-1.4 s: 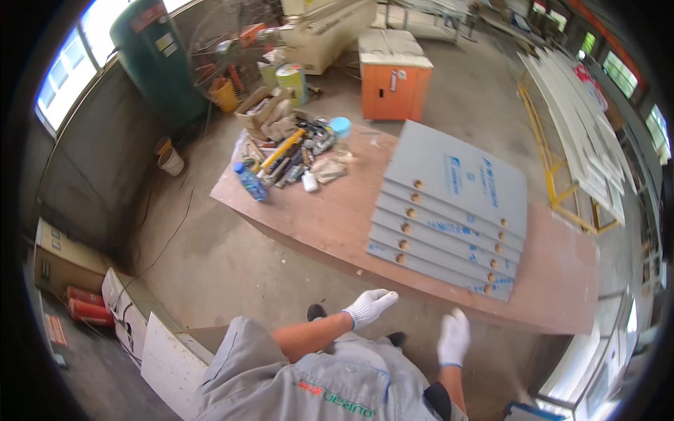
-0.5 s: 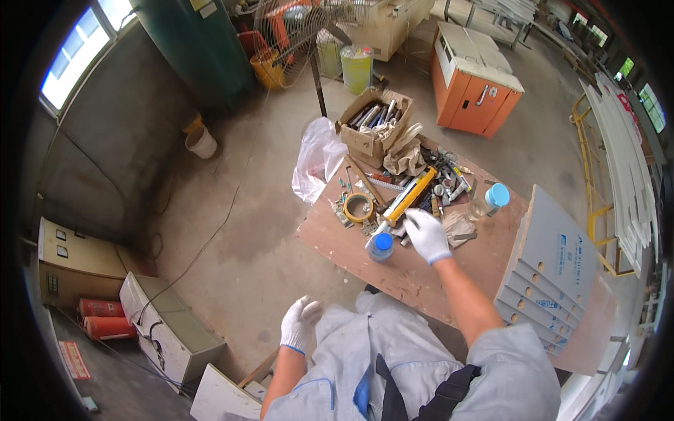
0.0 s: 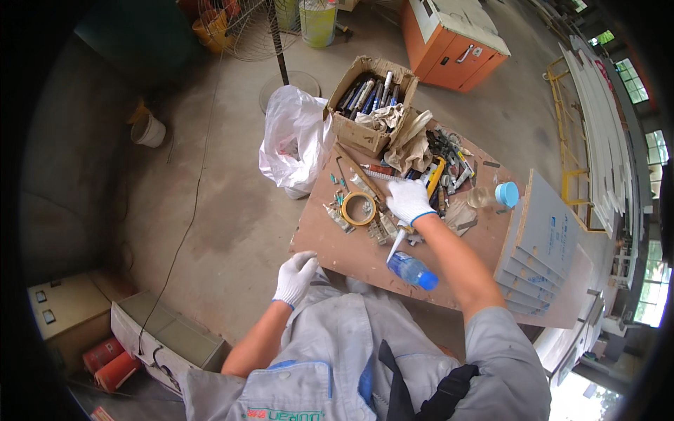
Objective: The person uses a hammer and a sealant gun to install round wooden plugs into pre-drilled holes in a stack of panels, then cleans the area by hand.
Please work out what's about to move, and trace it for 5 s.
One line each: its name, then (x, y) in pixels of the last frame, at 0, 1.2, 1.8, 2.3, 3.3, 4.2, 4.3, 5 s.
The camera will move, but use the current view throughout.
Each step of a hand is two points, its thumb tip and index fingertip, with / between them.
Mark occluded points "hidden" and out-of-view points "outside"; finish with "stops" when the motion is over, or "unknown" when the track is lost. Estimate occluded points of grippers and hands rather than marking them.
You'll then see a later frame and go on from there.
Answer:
plastic water bottle with blue cap: (411, 270) (489, 210) (503, 165) (383, 244) (420, 387) (420, 352) (420, 345) (399, 196)
roll of yellowish tape: (359, 208) (352, 224) (347, 228) (343, 231) (343, 231) (343, 231) (343, 231) (348, 235)
left hand: (313, 259)/(314, 254) (346, 245)/(355, 236) (366, 251)/(377, 231) (392, 254)/(391, 225) (387, 382)/(416, 358) (390, 359)/(414, 336) (391, 352)/(413, 330) (337, 230)/(340, 219)
right hand: (392, 198)/(392, 192) (485, 253)/(493, 231) (520, 182)/(518, 175) (401, 259)/(403, 233) (457, 403)/(451, 397) (436, 378)/(453, 357) (436, 369)/(453, 348) (412, 216)/(427, 199)

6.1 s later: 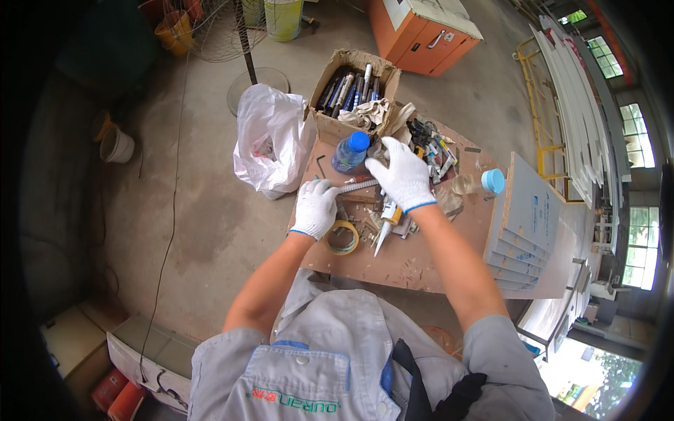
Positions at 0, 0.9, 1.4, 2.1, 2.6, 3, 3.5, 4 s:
roll of yellowish tape: (341, 238) (341, 238) (341, 238) (328, 241) stops
wooden-handled hammer: (358, 198) hidden hidden (349, 209) (394, 256) (429, 301) (464, 331) (472, 328)
left hand: (331, 199)/(337, 189) (339, 224)/(333, 224) (379, 244)/(376, 238) (334, 259)/(338, 253) (365, 255)/(365, 241) (413, 307)/(414, 302) (459, 314)/(456, 313) (483, 279)/(482, 277)
right hand: (369, 163)/(385, 142) (368, 193)/(362, 184) (387, 192)/(384, 198) (355, 217)/(360, 214) (377, 241)/(380, 246) (418, 305)/(417, 308) (469, 331)/(468, 325) (473, 339)/(473, 335)

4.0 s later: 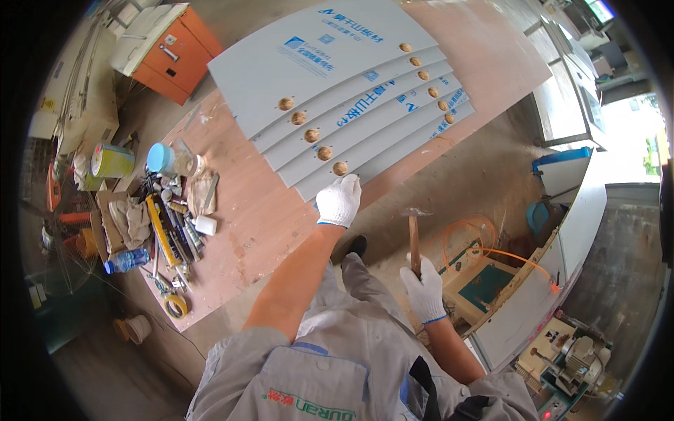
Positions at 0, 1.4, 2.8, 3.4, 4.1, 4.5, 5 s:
wooden-handled hammer: (415, 242) (372, 202) (379, 201) (378, 201) (383, 207) (377, 209) (375, 206)
left hand: (355, 183)/(353, 182) (351, 182)/(348, 180) (341, 192)/(339, 190) stops
right hand: (406, 269)/(409, 261) (375, 227)/(384, 232) (384, 226)/(393, 229) (383, 224)/(394, 227) (382, 231)/(393, 236) (378, 234)/(387, 238) (376, 232)/(386, 236)

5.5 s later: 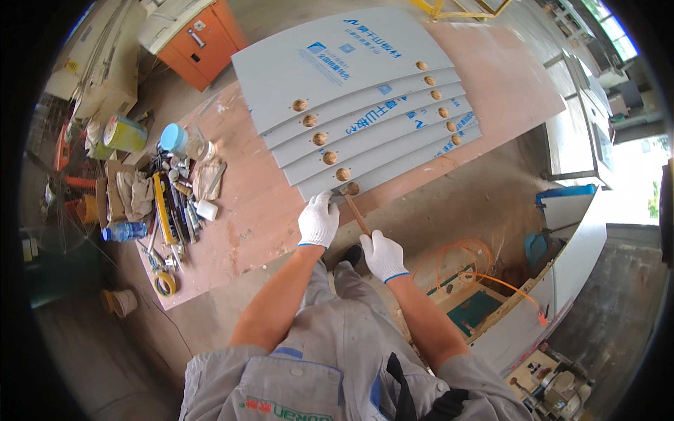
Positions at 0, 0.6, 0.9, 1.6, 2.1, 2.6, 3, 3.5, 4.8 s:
wooden-handled hammer: (357, 215) (372, 208) (380, 216) (354, 220) (382, 211) (421, 225) (424, 222) (425, 211) (416, 208)
left hand: (331, 204)/(329, 195) (258, 266)/(252, 259) (175, 266)/(173, 263) (175, 246)/(176, 246) (192, 233)/(193, 230) (330, 180)/(329, 179) (328, 181)/(320, 182) (324, 183)/(318, 181) (323, 186)/(319, 183)
right hand: (363, 238)/(373, 245) (369, 231)/(382, 236) (378, 239)/(388, 245) (353, 244)/(359, 255) (379, 236)/(385, 241) (415, 246)/(418, 257) (419, 243)/(420, 252) (420, 233)/(421, 241) (413, 229)/(415, 236)

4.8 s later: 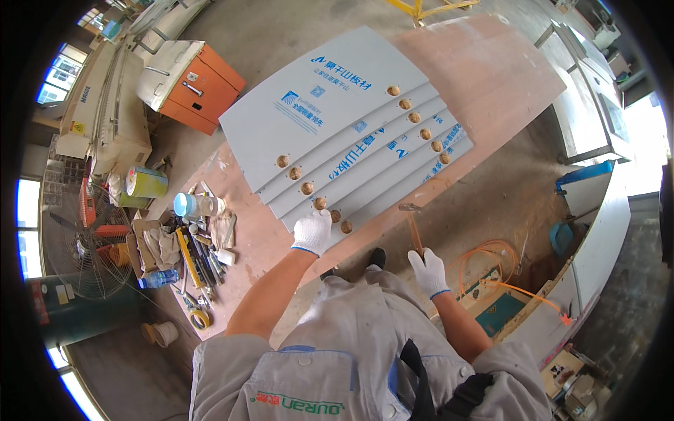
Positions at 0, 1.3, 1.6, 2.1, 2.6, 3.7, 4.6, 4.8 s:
wooden-handled hammer: (415, 232) (357, 225) (362, 223) (326, 259) (296, 274) (299, 267) (308, 270) (310, 271)
yellow sealant gun: (190, 259) (190, 259) (190, 259) (190, 259) (188, 256) (188, 274) (200, 232) (199, 263)
large beige rag: (162, 245) (162, 245) (162, 245) (162, 245) (162, 245) (173, 239) (221, 229) (214, 258)
left hand: (325, 223)/(321, 220) (324, 236)/(315, 224) (310, 264)/(302, 254) (233, 306)/(227, 303) (228, 285)/(215, 276) (191, 255)/(178, 250) (216, 249)/(214, 245) (215, 282)/(209, 276)
right hand: (412, 253)/(418, 258) (368, 243)/(384, 243) (367, 245)/(384, 244) (331, 282)/(346, 282) (302, 295)/(318, 295) (305, 290)/(318, 295) (310, 294)/(325, 299) (310, 295)/(326, 300)

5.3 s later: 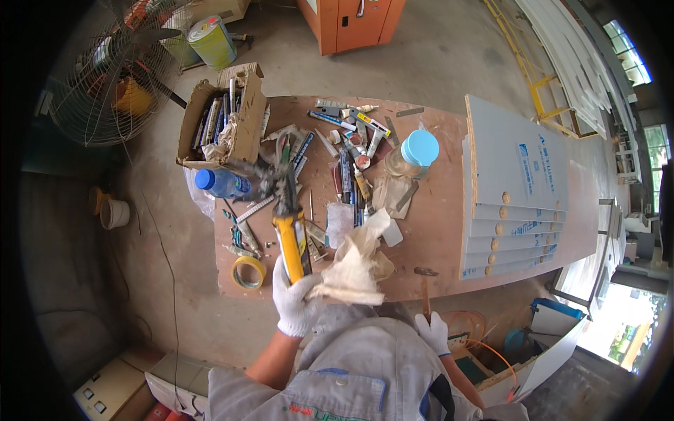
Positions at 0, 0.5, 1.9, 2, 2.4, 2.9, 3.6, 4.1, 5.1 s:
wooden-handled hammer: (425, 295) (436, 285) (423, 264) (452, 267) (510, 294) (527, 309) (526, 303) (522, 291) (503, 314)
yellow sealant gun: (289, 240) (319, 150) (318, 174) stops
large beige rag: (356, 265) (371, 203) stops
small metal pin: hidden hidden hidden hidden (487, 331) (513, 340) (511, 333) hidden hidden
left hand: (323, 281)/(319, 273) (340, 182)/(340, 173) (402, 320)/(403, 313) (419, 322)/(424, 318) (481, 336)/(488, 328) (506, 345)/(516, 339) (503, 334)/(513, 332) (499, 318)/(500, 316) (473, 243)/(469, 240)
right hand: (419, 316)/(426, 322) (430, 310)/(436, 317) (410, 315)/(401, 318) (429, 318)/(423, 318) (489, 337)/(487, 334) (516, 346)/(514, 337) (515, 339)/(514, 333) (509, 325)/(506, 320) (492, 332)/(489, 329)

